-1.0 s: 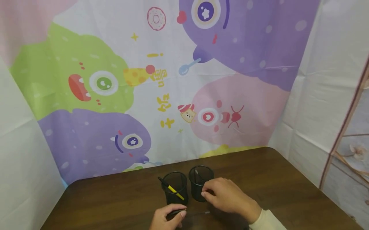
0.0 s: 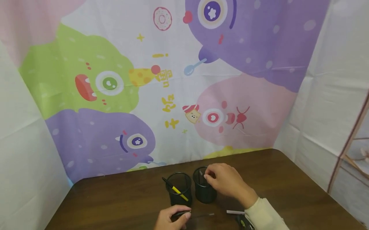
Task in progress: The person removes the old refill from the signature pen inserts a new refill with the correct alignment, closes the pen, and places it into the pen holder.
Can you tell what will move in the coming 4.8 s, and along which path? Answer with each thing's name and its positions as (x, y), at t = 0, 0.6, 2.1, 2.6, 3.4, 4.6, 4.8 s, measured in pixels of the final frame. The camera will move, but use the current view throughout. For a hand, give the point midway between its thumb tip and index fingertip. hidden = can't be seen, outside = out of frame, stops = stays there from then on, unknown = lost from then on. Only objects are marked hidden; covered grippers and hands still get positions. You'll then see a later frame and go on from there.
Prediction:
right hand: (202, 174) (200, 172) (202, 173) (202, 173) (202, 173) (205, 167) (205, 167)

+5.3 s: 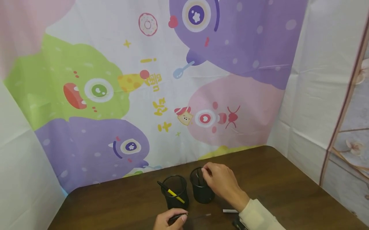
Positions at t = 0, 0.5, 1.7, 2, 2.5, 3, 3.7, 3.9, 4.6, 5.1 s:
thin pen refill: hidden (202, 178) (208, 177) (208, 177) (206, 185) (202, 193) (196, 202) stops
right hand: (200, 168) (202, 168) (212, 170) (211, 171) (210, 176) (206, 183) (201, 190) stops

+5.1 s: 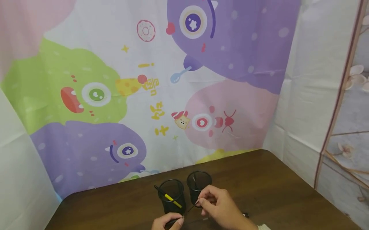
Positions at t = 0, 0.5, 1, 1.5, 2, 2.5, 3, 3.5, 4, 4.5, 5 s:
thin pen refill: (192, 207) (191, 209) (191, 209) (191, 209) (192, 211) (189, 216) (189, 219) stops
right hand: (196, 196) (196, 196) (196, 196) (196, 197) (196, 201) (194, 208) (192, 213) (190, 214) (190, 215) (190, 216) (191, 212)

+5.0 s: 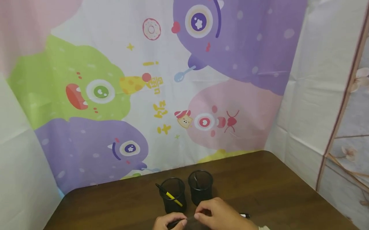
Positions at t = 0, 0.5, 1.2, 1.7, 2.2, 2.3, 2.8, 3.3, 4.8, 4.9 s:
white pen barrel with black clicker: (243, 215) (243, 215) (243, 215) (243, 215) (226, 215) (226, 214) (227, 214) (227, 213) (215, 205) (214, 204)
right hand: (193, 211) (200, 207) (212, 203) (219, 204) (225, 207) (226, 207) (228, 208) (229, 209) (214, 202) (214, 203)

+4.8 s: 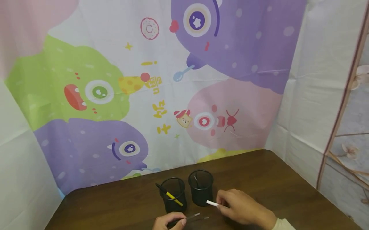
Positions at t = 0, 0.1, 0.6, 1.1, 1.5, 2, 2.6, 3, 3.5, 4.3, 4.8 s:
white pen barrel with black clicker: (214, 204) (214, 204) (211, 208) (214, 210) (212, 209) (212, 209) (212, 210) (211, 210) (210, 211) (208, 212) (211, 206)
right hand: (215, 202) (214, 202) (211, 205) (209, 207) (208, 206) (208, 206) (208, 206) (207, 206) (206, 207) (204, 207) (206, 202)

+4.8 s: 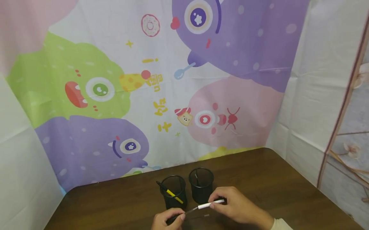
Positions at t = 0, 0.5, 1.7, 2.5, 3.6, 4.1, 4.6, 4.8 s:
black pen grip section: (174, 218) (176, 220) (181, 221) stops
white pen barrel with black clicker: (211, 204) (209, 207) (204, 214) (203, 214) (201, 213) stops
right hand: (206, 200) (204, 204) (200, 210) stops

